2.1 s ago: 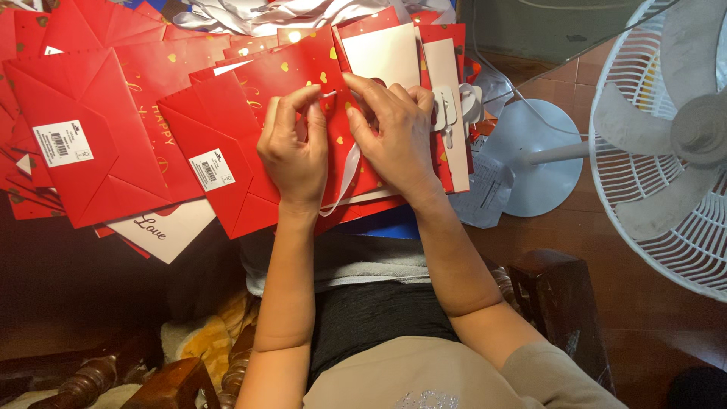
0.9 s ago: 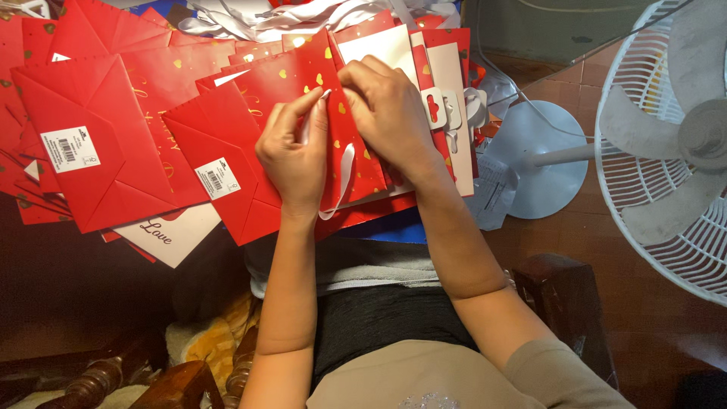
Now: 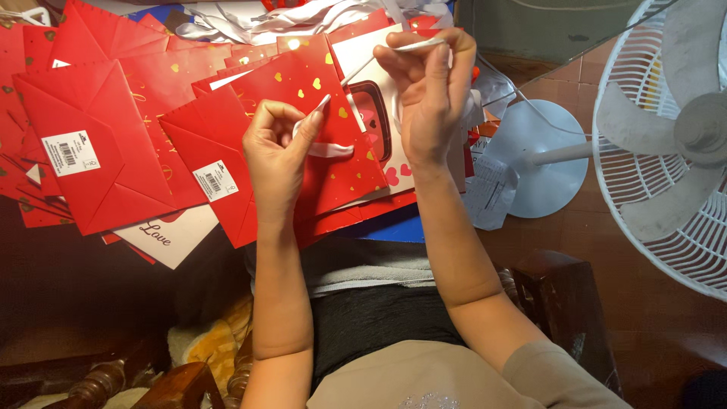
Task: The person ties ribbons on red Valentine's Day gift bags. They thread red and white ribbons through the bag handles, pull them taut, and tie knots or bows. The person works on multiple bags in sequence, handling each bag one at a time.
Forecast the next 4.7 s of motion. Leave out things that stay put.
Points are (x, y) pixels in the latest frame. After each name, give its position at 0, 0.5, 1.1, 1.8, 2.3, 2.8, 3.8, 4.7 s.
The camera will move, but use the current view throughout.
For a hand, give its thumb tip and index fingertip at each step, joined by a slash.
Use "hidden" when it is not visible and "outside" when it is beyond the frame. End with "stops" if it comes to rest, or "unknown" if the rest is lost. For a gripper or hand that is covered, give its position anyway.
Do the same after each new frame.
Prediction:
red Valentine's gift bag with gold hearts: (266, 142) (263, 140) (255, 135) (255, 136) (253, 142) (254, 142) (251, 147) (278, 163)
white satin ribbon: (324, 148) (309, 120) (283, 117) (295, 120) (312, 122) (314, 124) (305, 134) (326, 165)
left hand: (316, 114)/(302, 123) (304, 131)/(284, 107) (279, 119)/(262, 98) (340, 134)/(327, 138) (320, 130)/(306, 134) (335, 128)/(302, 109) (306, 162)/(299, 154) (325, 193)/(319, 185)
right hand: (445, 48)/(434, 36) (372, 65)/(371, 36) (336, 89)/(336, 76) (338, 89)/(341, 84) (336, 87)/(345, 85) (372, 61)/(375, 63) (348, 130)/(317, 142) (339, 153)/(346, 136)

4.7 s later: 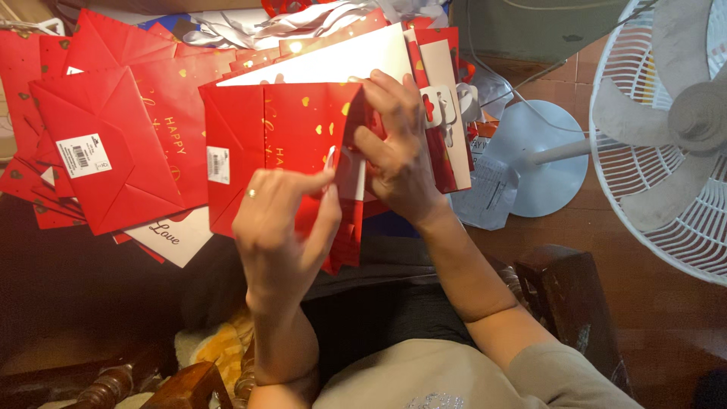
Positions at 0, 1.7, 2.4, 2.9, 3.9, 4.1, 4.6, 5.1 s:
red Valentine's gift bag with gold hearts: (284, 159) (258, 143) (258, 142) (258, 142) (258, 142) (258, 142) (257, 150) (243, 123)
white satin ribbon: hidden (307, 15) (341, 149) (335, 115) (368, 166) (394, 197) (376, 185) (376, 187)
left hand: (330, 186)/(324, 178) (373, 147)/(330, 109) (316, 126)/(321, 134) (351, 140)/(345, 143) (357, 144)/(341, 118) (347, 155)/(342, 132) (371, 133)/(307, 87) (335, 152)/(313, 117)
right hand: (342, 151)/(349, 134) (316, 23)/(330, 15) (348, 174)/(356, 168) (340, 136)/(339, 126) (344, 119)/(338, 109) (358, 104)/(353, 97) (362, 104)/(360, 98) (348, 120)/(344, 113)

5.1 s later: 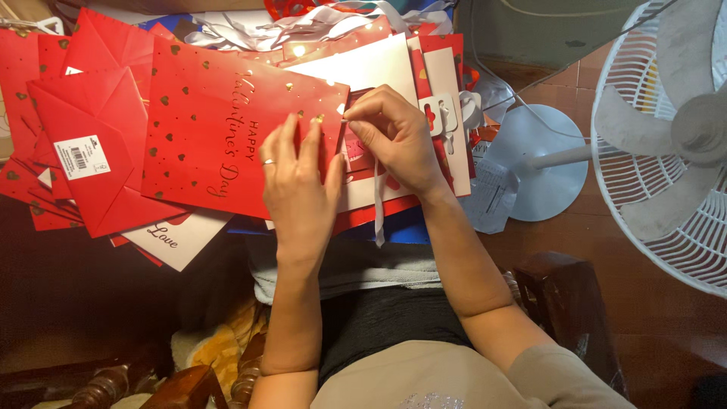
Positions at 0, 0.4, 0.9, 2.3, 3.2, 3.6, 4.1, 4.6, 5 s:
red Valentine's gift bag with gold hearts: (244, 127) (244, 126) (260, 126) (260, 124) (262, 124) (271, 124) (261, 124) (263, 120) (264, 118)
white satin ribbon: (378, 193) (376, 199) (379, 207) (371, 198) (292, 145) (281, 155) (260, 146) (267, 137) (280, 133)
left hand: (337, 157)/(315, 122) (310, 122)/(303, 102) (318, 121)/(318, 104) (321, 147)/(309, 130) (311, 148)/(309, 135) (238, 143)/(250, 149) (296, 155)/(291, 174) (333, 144)/(325, 147) (275, 141)/(281, 136)
right hand: (351, 126)/(347, 118) (346, 129)/(342, 122) (337, 153)/(342, 146) (330, 152)/(348, 148) (343, 149)/(358, 150) (350, 149)/(366, 152) (346, 148)/(362, 151) (344, 150)/(361, 148) (346, 147)/(361, 144)

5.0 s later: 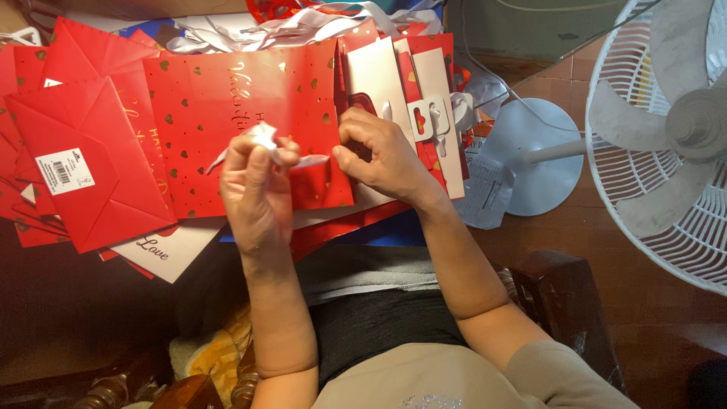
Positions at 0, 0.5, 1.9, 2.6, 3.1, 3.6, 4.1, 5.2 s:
red Valentine's gift bag with gold hearts: (250, 127) (245, 126) (259, 161) (258, 163) (258, 167) (257, 169) (262, 169) (266, 166)
white satin ribbon: (267, 142) (259, 144) (320, 126) (301, 163) (353, 200) (351, 209) (347, 210) (307, 173)
left hand: (262, 151)/(268, 145) (261, 154)/(222, 120) (326, 147)/(323, 130) (222, 151)/(234, 135) (307, 136)/(319, 146) (303, 133)/(310, 153) (310, 123)/(314, 148) (282, 142)/(295, 129)
right hand: (337, 153)/(352, 150) (331, 159)/(316, 148) (333, 174)/(316, 145) (334, 167)/(332, 165) (344, 134)/(329, 99) (340, 139)/(322, 106) (337, 126)/(320, 107) (339, 104)/(332, 97)

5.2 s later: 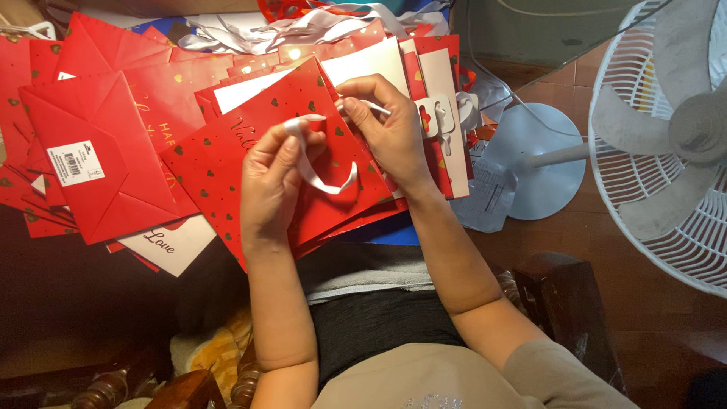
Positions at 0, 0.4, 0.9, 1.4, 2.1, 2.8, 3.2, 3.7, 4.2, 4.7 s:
red Valentine's gift bag with gold hearts: (273, 161) (273, 159) (274, 163) (273, 167) (261, 175) (296, 145) (313, 130) (323, 116) (341, 118) (341, 118)
red Valentine's gift bag with white hang tab: (125, 148) (125, 148) (125, 148) (125, 148) (125, 148) (125, 148) (125, 148) (125, 148) (137, 156) (101, 144)
white satin ribbon: (312, 170) (276, 135) (335, 141) (374, 101) (329, 132) (343, 135) (371, 122) (408, 105) stops
left hand: (289, 138)/(303, 125) (249, 135)/(267, 117) (300, 131)/(297, 108) (380, 144)/(326, 95) (333, 164)/(302, 125) (351, 165)/(325, 115) (337, 130)/(304, 89) (250, 163)/(227, 128) (249, 198)/(217, 152) (177, 174)/(172, 164)
right hand: (347, 101)/(339, 95) (384, 90)/(370, 77) (394, 108)/(429, 52) (416, 131)/(482, 69) (359, 174)/(338, 84) (394, 157)/(369, 120) (367, 151)/(362, 113) (326, 137)/(315, 91) (329, 142)/(322, 98) (330, 142)/(323, 98)

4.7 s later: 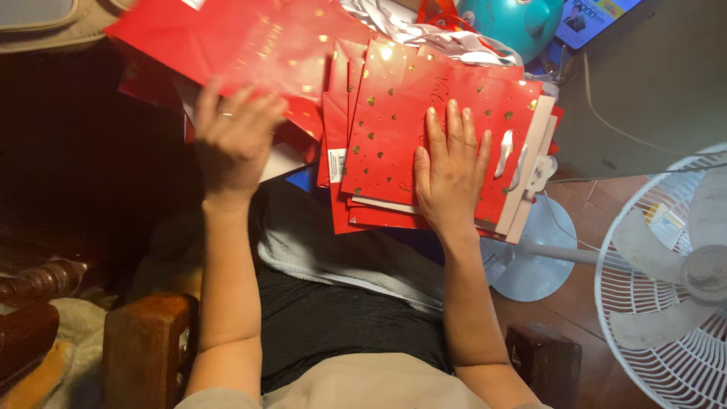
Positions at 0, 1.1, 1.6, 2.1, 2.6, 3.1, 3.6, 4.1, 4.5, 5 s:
red Valentine's gift bag with white hang tab: (244, 51) (339, 122) (349, 121) (356, 118) (356, 118) (356, 118) (356, 120) (358, 116) (353, 114) (352, 115)
white satin ribbon: hidden hidden (458, 39) (433, 97) (456, 132) (469, 125) (508, 98) (504, 93) (497, 99) (495, 101)
left hand: (276, 110)/(279, 99) (440, 153)/(405, 94) (445, 168)/(424, 102) (442, 147)/(440, 122) (433, 152)/(435, 151) (460, 181)/(457, 170) (431, 167)/(424, 108) (426, 165)/(423, 119) (393, 159)/(401, 133) (403, 163)/(406, 155)
right hand: (417, 149)/(432, 110) (438, 153)/(462, 109) (453, 45)/(467, 24) (456, 109)/(464, 102) (439, 169)/(449, 167) (463, 175)/(471, 163) (484, 157)/(487, 154) (466, 139)/(472, 135) (420, 163)/(425, 159) (420, 168)/(426, 160)

